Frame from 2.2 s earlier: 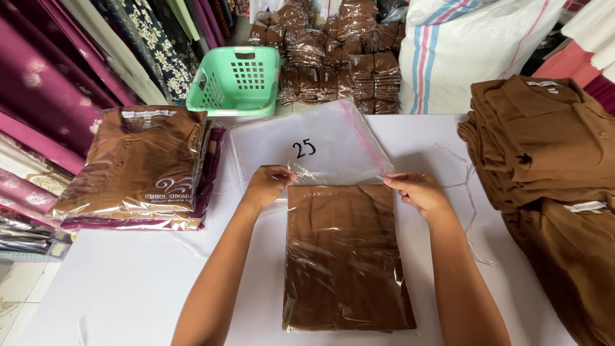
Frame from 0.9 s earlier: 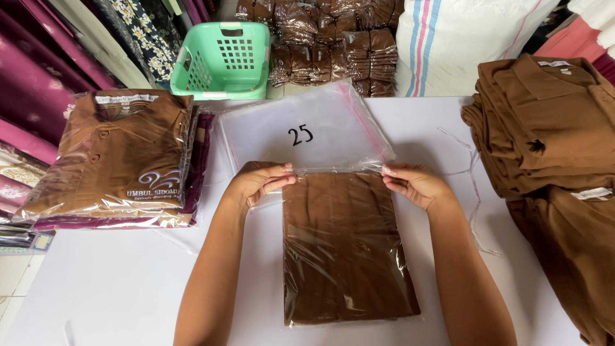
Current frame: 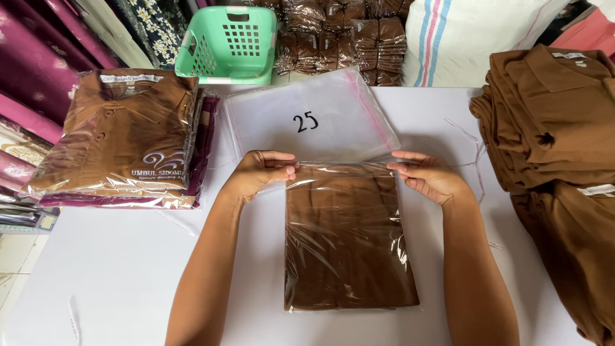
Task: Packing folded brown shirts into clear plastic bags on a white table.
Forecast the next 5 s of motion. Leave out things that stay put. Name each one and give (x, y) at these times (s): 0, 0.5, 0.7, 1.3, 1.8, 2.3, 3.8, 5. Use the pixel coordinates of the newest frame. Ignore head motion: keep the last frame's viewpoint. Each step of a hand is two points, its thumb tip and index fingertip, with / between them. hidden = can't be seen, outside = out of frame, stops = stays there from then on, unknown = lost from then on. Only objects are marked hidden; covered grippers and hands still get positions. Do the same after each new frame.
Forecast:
brown polo shirt in clear bag: (348, 235) (347, 235) (347, 234) (345, 235) (346, 235) (345, 234) (390, 168) (351, 250)
left hand: (295, 171)/(294, 156) (295, 176)/(289, 166) (294, 179)/(286, 170) (347, 202)/(336, 170) (344, 200)/(337, 169) (344, 232)/(336, 196) (311, 182)/(305, 172) (352, 228)/(329, 195)
right hand: (400, 171)/(393, 152) (395, 177)/(403, 156) (393, 178)/(401, 157) (351, 202)/(347, 172) (350, 202)/(348, 174) (354, 234)/(353, 202) (426, 181)/(439, 172) (359, 234)/(360, 204)

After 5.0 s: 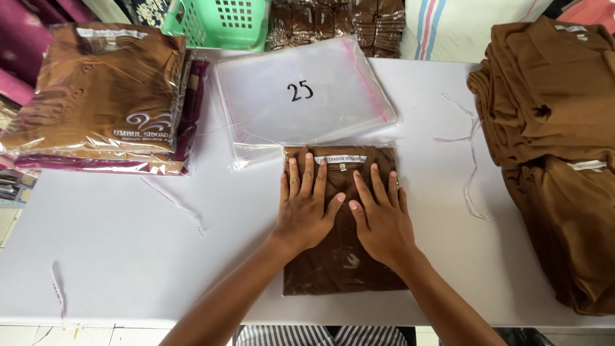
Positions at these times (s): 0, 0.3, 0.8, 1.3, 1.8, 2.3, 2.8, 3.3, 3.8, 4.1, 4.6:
brown polo shirt in clear bag: (343, 219) (341, 221) (342, 222) (342, 223) (344, 211) (203, 134) (120, 75) (100, 86) (105, 85) (106, 76) (96, 78)
left hand: (345, 197)/(323, 164) (341, 202)/(324, 164) (340, 199)/(324, 165) (306, 217)/(274, 191) (288, 223)/(286, 197) (132, 142)/(108, 114) (46, 66)/(24, 44) (57, 44)/(39, 30) (78, 70)/(66, 62) (98, 78)/(35, 43) (240, 147)/(238, 154)
right hand: (352, 203)/(354, 174) (345, 201)/(350, 168) (347, 201)/(346, 173) (377, 223)/(408, 200) (390, 218)/(409, 192) (255, 113)/(278, 84) (150, 58)/(179, 33) (115, 62)/(121, 15) (105, 87)/(95, 58) (174, 83)/(154, 52) (314, 151)/(301, 132)

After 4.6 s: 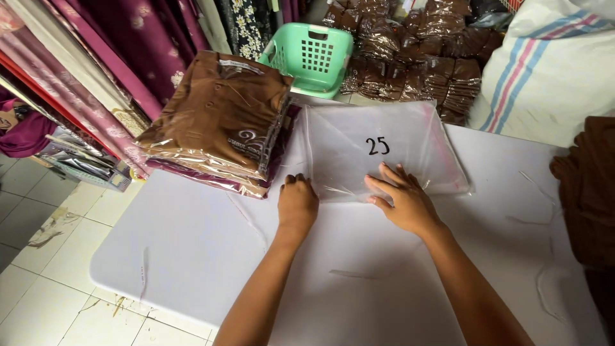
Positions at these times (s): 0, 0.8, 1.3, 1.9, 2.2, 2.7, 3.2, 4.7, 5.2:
clear plastic bag: hidden hidden hidden (365, 153) (365, 152) (339, 147) (377, 122) (538, 182) (430, 190)
left hand: (308, 182)/(304, 188) (314, 176)/(311, 171) (318, 177)/(315, 179) (306, 163)/(307, 162) (298, 155)/(301, 156) (279, 126)/(284, 129) (380, 162)/(389, 165) (427, 236)/(411, 200) (417, 185)/(414, 178)
right hand: (376, 201)/(367, 181) (376, 199)/(369, 181) (367, 207)/(365, 179) (366, 205)/(367, 177) (365, 204)/(368, 173) (366, 204)/(368, 174) (423, 163)/(398, 156) (534, 173)/(541, 177) (427, 191)/(432, 174)

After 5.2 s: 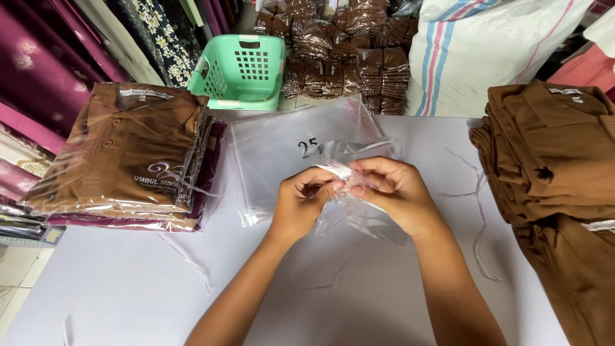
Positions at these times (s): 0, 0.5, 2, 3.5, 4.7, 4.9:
clear plastic bag: (354, 187) (340, 183) (329, 168) (297, 152) (275, 131) (288, 135)
left hand: (343, 185)/(338, 178) (317, 174)/(315, 166) (295, 159)/(282, 159) (300, 169)/(312, 160) (312, 133)/(207, 94) (258, 102)/(252, 91)
right hand: (349, 190)/(352, 171) (360, 183)/(363, 166) (365, 185)/(369, 153) (340, 177)/(335, 171) (326, 197)/(324, 208) (321, 209)/(319, 220)

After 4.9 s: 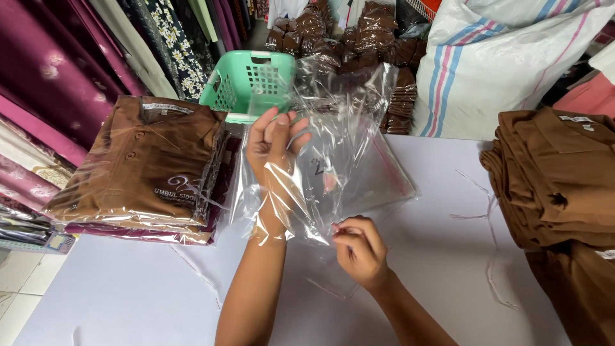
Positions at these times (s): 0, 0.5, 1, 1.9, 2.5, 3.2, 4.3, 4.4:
clear plastic bag: (309, 154) (280, 163) (278, 157) (296, 173) (324, 181) (359, 193) (371, 253) (380, 259)
left hand: (283, 121)/(277, 110) (292, 121)/(301, 104) (292, 123)/(276, 108) (293, 149)/(311, 103) (351, 156)/(336, 129) (362, 249)/(344, 161) (321, 283)/(328, 283) (327, 285)/(339, 285)
right hand: (339, 228)/(337, 239) (333, 236)/(333, 246) (334, 240)/(330, 250) (388, 164)/(395, 148) (413, 126)/(406, 131) (464, 111)/(457, 117) (435, 175)/(432, 174) (438, 191)/(431, 187)

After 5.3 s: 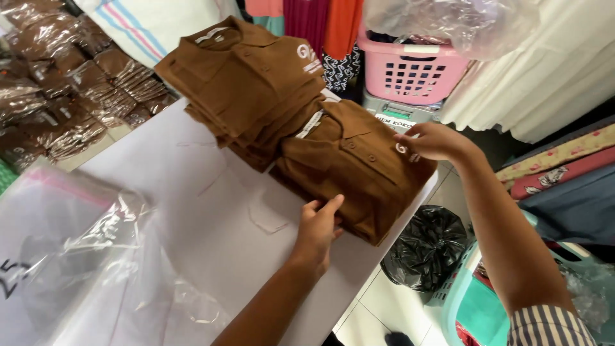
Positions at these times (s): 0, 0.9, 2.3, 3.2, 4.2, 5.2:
clear plastic bag: (120, 279) (120, 279) (120, 279) (120, 279) (120, 279) (118, 324)
folded brown polo shirt: (356, 163) (363, 164) (160, 336) outside outside (106, 311)
left hand: (343, 194)/(316, 205) (347, 166)/(290, 175) outside/(43, 340) outside outside/(22, 324) outside/(136, 324)
right hand: (390, 140)/(400, 142) (387, 145)/(383, 134) (182, 306)/(184, 235) outside/(22, 334) outside/(46, 290) (93, 338)/(66, 248)

